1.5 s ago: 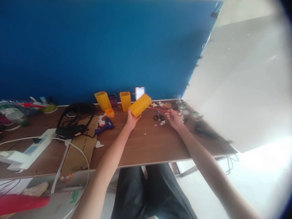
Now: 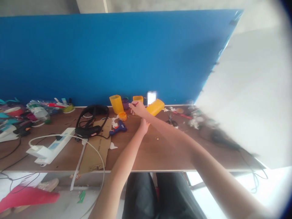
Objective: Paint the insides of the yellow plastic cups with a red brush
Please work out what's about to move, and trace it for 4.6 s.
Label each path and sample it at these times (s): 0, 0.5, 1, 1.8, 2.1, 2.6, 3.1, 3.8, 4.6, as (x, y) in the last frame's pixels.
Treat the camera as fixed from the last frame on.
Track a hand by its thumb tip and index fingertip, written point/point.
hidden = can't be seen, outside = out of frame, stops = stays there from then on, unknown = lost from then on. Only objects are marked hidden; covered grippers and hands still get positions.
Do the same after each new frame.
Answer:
red paintbrush: (133, 105) (137, 106) (134, 104) (141, 106) (164, 104) (174, 115) (171, 117) stops
right hand: (128, 104)/(131, 109) (132, 102)/(134, 109) (130, 101)/(132, 107) (140, 101)/(141, 106) (175, 101)/(172, 104) (184, 113)/(180, 115) (181, 115)/(177, 117) stops

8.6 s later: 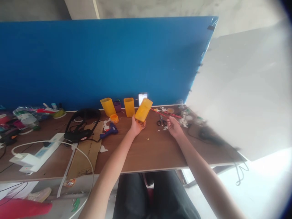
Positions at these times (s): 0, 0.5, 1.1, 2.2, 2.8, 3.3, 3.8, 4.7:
yellow plastic cup: (144, 110) (144, 110) (145, 110) (146, 109) (144, 108) (144, 109) (145, 108) (139, 105)

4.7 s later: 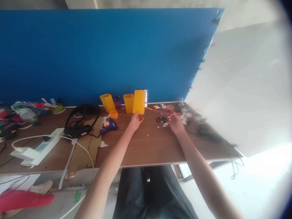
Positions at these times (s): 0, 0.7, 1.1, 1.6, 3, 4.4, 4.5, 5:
yellow plastic cup: (139, 102) (148, 105) (147, 105) (144, 106) stops
red paintbrush: (162, 113) (169, 109) (168, 108) (170, 109) (166, 90) (170, 89) stops
right hand: (174, 112)/(171, 114) (181, 111)/(175, 113) (182, 111)/(176, 112) (181, 102)/(178, 108) (162, 90)/(166, 92) (169, 89)/(173, 90) stops

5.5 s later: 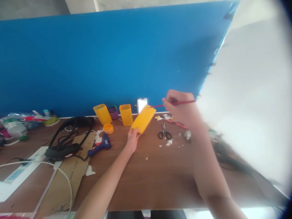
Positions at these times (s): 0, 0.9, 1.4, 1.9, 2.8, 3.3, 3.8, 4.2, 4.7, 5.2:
red paintbrush: (171, 105) (173, 104) (174, 103) (177, 105) (173, 105) (172, 105) (159, 116) (163, 110) (160, 111) (160, 114)
left hand: (138, 129)/(137, 123) (138, 128)/(137, 123) (140, 129)/(138, 123) (138, 128)/(137, 124) (135, 127)/(137, 125) (130, 126)/(137, 125) stops
right hand: (167, 103)/(174, 107) (172, 103)/(178, 106) (171, 103)/(177, 106) (176, 105)/(182, 106) (166, 102)/(174, 107) (164, 104)/(171, 108) (154, 118)/(161, 119) (158, 111)/(164, 113) (155, 112)/(162, 114) (155, 113)/(163, 116)

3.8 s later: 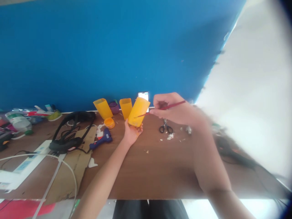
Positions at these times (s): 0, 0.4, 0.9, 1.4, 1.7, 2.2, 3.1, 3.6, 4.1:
red paintbrush: (160, 109) (164, 103) (161, 104) (161, 108) (167, 101) (172, 101) (163, 99) (160, 101) (162, 101)
right hand: (154, 111)/(162, 113) (159, 104)/(165, 106) (156, 105)/(163, 108) (156, 106)/(163, 109) (159, 103)/(167, 106) (163, 101)/(171, 105) (159, 100)/(165, 105) (156, 102)/(161, 106) (158, 102)/(163, 107)

